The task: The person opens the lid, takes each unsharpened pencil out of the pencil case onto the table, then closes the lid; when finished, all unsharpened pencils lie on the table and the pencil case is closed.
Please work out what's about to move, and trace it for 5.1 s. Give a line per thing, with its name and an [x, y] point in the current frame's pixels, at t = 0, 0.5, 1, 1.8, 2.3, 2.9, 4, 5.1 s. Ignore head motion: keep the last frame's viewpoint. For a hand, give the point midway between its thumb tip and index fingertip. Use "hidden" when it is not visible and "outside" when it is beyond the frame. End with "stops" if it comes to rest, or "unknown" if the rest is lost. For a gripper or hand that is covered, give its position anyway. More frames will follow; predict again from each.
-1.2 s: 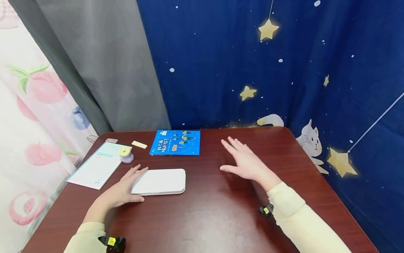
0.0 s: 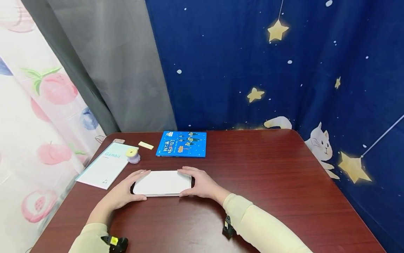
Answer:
white hinged pencil case: [162, 183] [162, 183] [163, 183] [162, 183] [162, 183] [163, 182] [165, 176] [165, 174]
left hand: [145, 185] [145, 185] [145, 184] [145, 183] [139, 180] [136, 177] [139, 177] [140, 177]
right hand: [174, 183] [175, 186] [175, 186] [176, 182] [176, 177] [177, 168] [180, 160] [177, 175]

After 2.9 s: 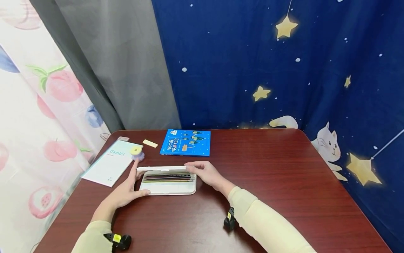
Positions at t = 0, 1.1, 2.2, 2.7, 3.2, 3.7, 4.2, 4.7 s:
black pencil: hidden hidden hidden hidden [168, 176] [171, 176] [213, 157] [238, 158]
right hand: [182, 167] [184, 159] [181, 174] [177, 177] [176, 178] [180, 172] [221, 158] [245, 160]

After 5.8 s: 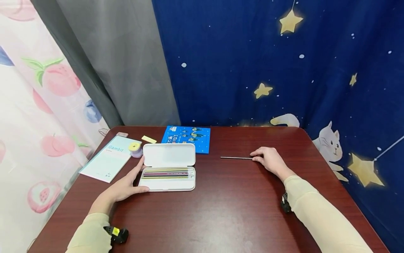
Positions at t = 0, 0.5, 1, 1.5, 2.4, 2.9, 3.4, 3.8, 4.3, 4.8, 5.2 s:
dark blue pencil: hidden hidden hidden hidden hidden [167, 175] [174, 167] [209, 156] [239, 159] [244, 164] [243, 164]
right hand: [248, 156] [223, 148] [186, 164] [178, 172] [179, 175] [178, 175] [189, 166] [222, 157] [250, 161] [255, 165] [254, 166]

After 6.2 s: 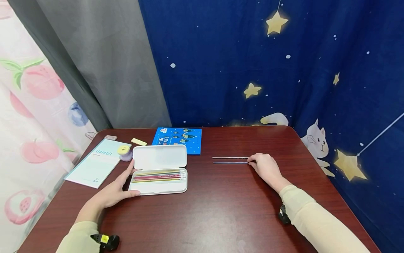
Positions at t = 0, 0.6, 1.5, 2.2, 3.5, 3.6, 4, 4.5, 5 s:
red pencil: hidden hidden hidden [158, 178] [164, 168] [171, 165] [204, 157] [232, 162] [235, 166]
right hand: [246, 162] [230, 150] [174, 171] [170, 176] [178, 165] [185, 163] [216, 157] [243, 162] [246, 167]

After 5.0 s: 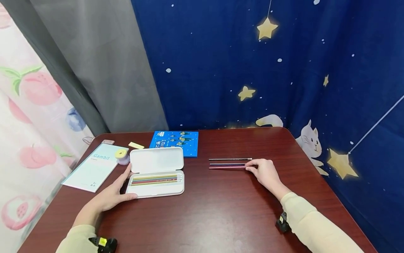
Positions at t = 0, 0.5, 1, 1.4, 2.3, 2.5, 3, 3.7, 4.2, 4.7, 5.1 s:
green pencil: hidden hidden hidden hidden [155, 179] [155, 179] [155, 179] [156, 178] [159, 170] [202, 162] [228, 169]
right hand: [242, 167] [244, 170] [243, 169] [241, 165] [187, 159] [177, 167] [168, 177] [166, 178] [173, 169] [213, 161] [238, 170]

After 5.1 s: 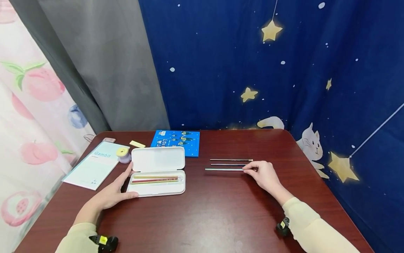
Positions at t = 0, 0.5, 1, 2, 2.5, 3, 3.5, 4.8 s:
green pencil: [229, 169] [235, 174] stops
yellow pencil: [157, 176] [157, 176] [157, 176] [157, 176] [157, 176] [157, 176] [157, 176] [169, 172]
right hand: [240, 170] [246, 175] [246, 178] [224, 159] [186, 163] [169, 171] [166, 175] [182, 172]

